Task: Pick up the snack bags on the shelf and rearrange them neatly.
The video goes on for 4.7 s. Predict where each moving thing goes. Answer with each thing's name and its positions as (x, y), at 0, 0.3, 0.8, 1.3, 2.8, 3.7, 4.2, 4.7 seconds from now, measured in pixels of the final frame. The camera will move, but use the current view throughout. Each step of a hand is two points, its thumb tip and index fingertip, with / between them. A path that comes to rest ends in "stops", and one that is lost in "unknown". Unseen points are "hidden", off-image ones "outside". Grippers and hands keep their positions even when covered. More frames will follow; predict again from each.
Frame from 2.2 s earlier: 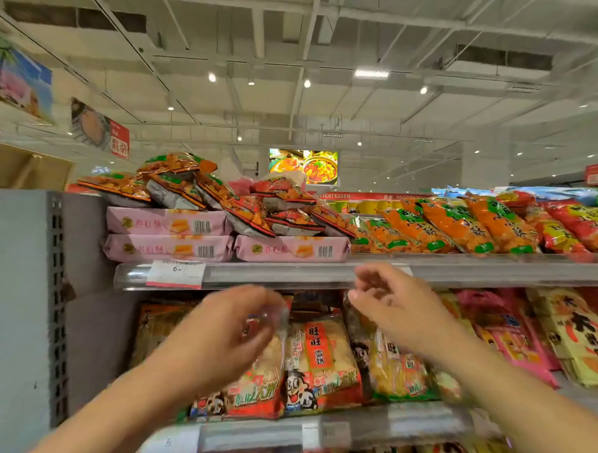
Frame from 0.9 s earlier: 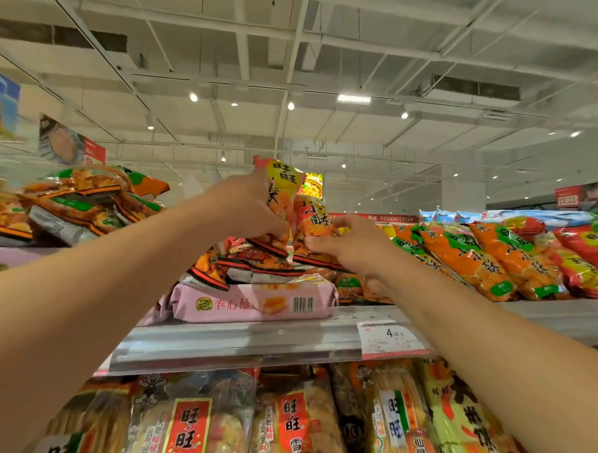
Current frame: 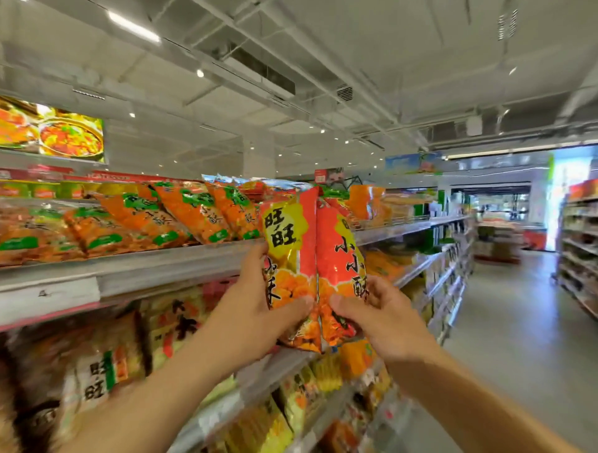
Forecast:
red and yellow snack bag: (290, 266) (411, 252) (389, 236) (345, 195) (344, 214) hidden hidden hidden
red and yellow snack bag: (340, 271) (460, 258) (443, 250) (380, 203) (357, 210) hidden hidden hidden
left hand: (316, 299)/(280, 240) (418, 274)/(386, 230) (389, 252)/(366, 218) (354, 205)/(331, 185) (344, 221)/(327, 205) (240, 322)/(212, 293) outside outside
right hand: (331, 300)/(337, 278) (444, 280)/(444, 261) (433, 271)/(437, 260) (373, 215)/(375, 209) (345, 216)/(342, 206) (223, 273)/(203, 231) (136, 271)/(108, 222) outside

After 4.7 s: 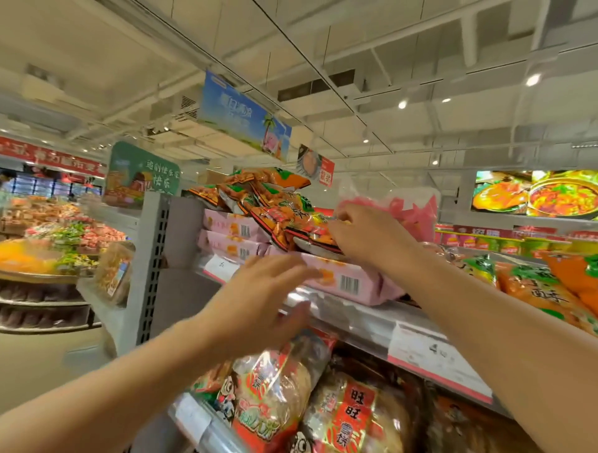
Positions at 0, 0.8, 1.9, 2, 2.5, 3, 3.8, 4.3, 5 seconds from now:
red and yellow snack bag: (273, 224) (288, 227) outside hidden hidden hidden hidden hidden hidden
red and yellow snack bag: (316, 238) (334, 240) hidden hidden hidden hidden hidden hidden hidden
left hand: (307, 302)/(322, 272) (309, 225)/(278, 224) outside unknown
right hand: (334, 224)/(338, 234) (313, 222)/(338, 236) unknown

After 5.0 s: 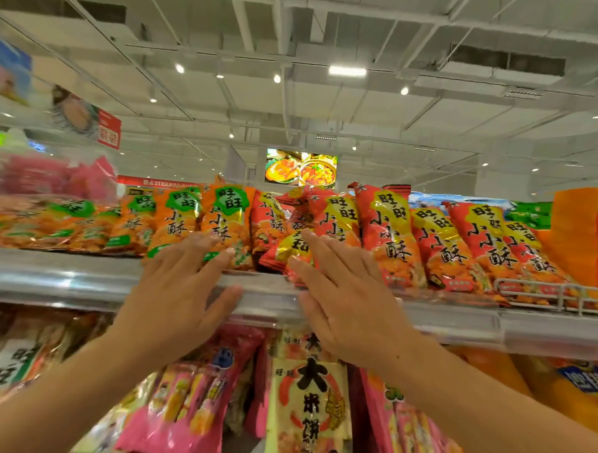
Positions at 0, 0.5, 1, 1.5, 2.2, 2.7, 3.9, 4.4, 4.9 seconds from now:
orange and green snack bag: hidden outside outside outside outside outside outside (144, 189) (232, 216)
orange and green snack bag: hidden hidden outside outside outside outside (48, 241) (248, 195) (282, 227)
left hand: (238, 288)/(224, 264) outside outside outside unknown
right hand: (306, 292)/(296, 261) outside outside outside outside outside outside/(16, 210) (201, 223)/(251, 180) (245, 242)/(290, 215)

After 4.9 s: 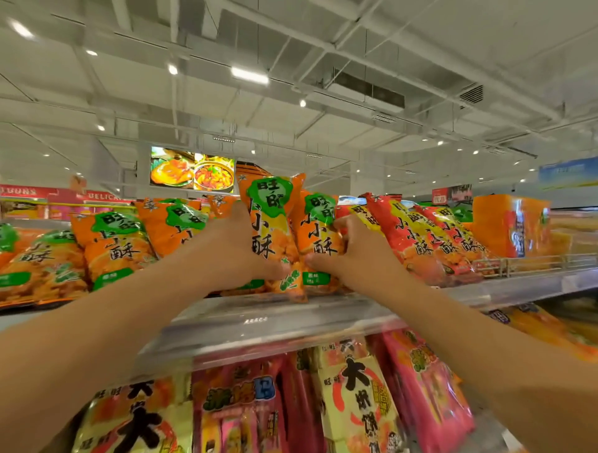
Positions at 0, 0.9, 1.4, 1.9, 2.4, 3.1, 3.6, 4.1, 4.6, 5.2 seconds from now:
left hand: (289, 263)/(242, 206) (296, 263)/(273, 226) (250, 306)/(223, 265) outside outside unknown
right hand: (303, 258)/(331, 226) (323, 260)/(313, 247) (318, 279)/(301, 264) (81, 365)/(64, 322) outside unknown

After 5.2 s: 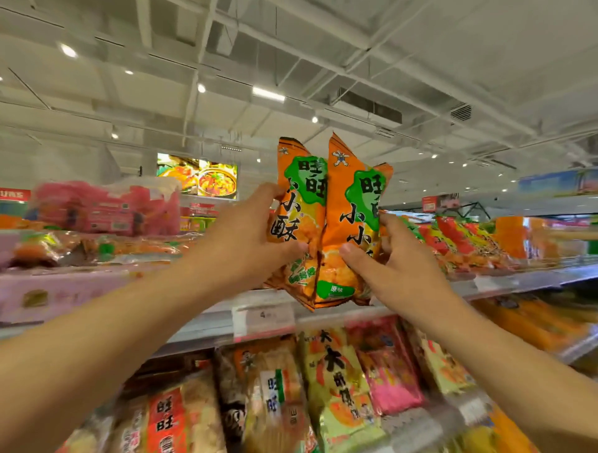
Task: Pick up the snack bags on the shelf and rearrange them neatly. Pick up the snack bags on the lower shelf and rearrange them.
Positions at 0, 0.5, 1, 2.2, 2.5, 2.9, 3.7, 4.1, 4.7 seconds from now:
orange and green snack bag: (299, 219) (389, 231) (321, 219) (343, 246) (336, 247) (335, 252) stops
orange and green snack bag: (352, 222) (432, 233) (372, 231) (373, 250) stops
left hand: (308, 243)/(293, 187) (398, 246)/(381, 205) (330, 241)/(306, 198) (377, 259)/(354, 230) (371, 263)/(357, 252) (376, 270)/(361, 247) outside/(439, 414) outside/(428, 428) (449, 445)/(429, 414)
right hand: (343, 245)/(357, 223) (432, 248)/(437, 224) (373, 236)/(376, 224) (387, 261)/(377, 252) (389, 262)/(376, 252) (400, 266)/(388, 251) (480, 411)/(466, 378) (475, 421)/(459, 390) (476, 416)/(459, 395)

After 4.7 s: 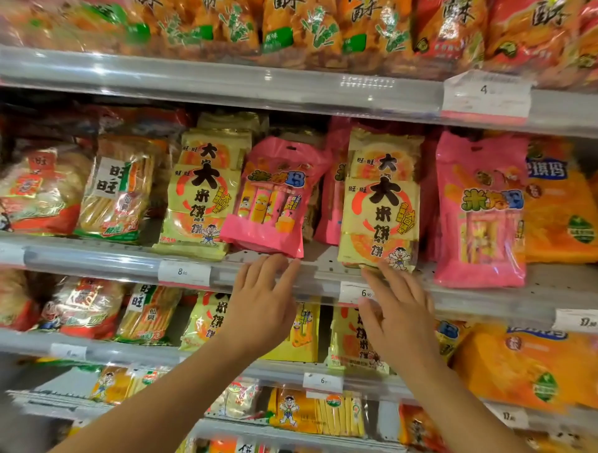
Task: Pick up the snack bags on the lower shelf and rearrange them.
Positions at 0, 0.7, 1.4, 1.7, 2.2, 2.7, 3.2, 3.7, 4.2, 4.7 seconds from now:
pink rice stick bag: (274, 198) (280, 195) (175, 173) (167, 177) (242, 183) (378, 205) (371, 202) (370, 200) (369, 198) (380, 197)
pale yellow rice cracker pack: (381, 205) (379, 205) (288, 197) (272, 198) stops
left hand: (288, 300)/(291, 266) (293, 230)/(240, 213) (197, 207)/(152, 190) (181, 211)/(136, 194) (249, 220)/(209, 193) (353, 235)/(348, 204) (349, 238)/(335, 207) (361, 242)/(334, 202) (363, 243)/(334, 200) (355, 244)/(353, 202)
right hand: (362, 298)/(364, 271) (374, 236)/(396, 234) (289, 225)/(300, 218) (273, 217)/(283, 220) (282, 205)/(310, 204) (382, 225)/(399, 211) (382, 238)/(397, 213) (480, 247)/(503, 234) (459, 246)/(495, 226) (458, 252)/(499, 210)

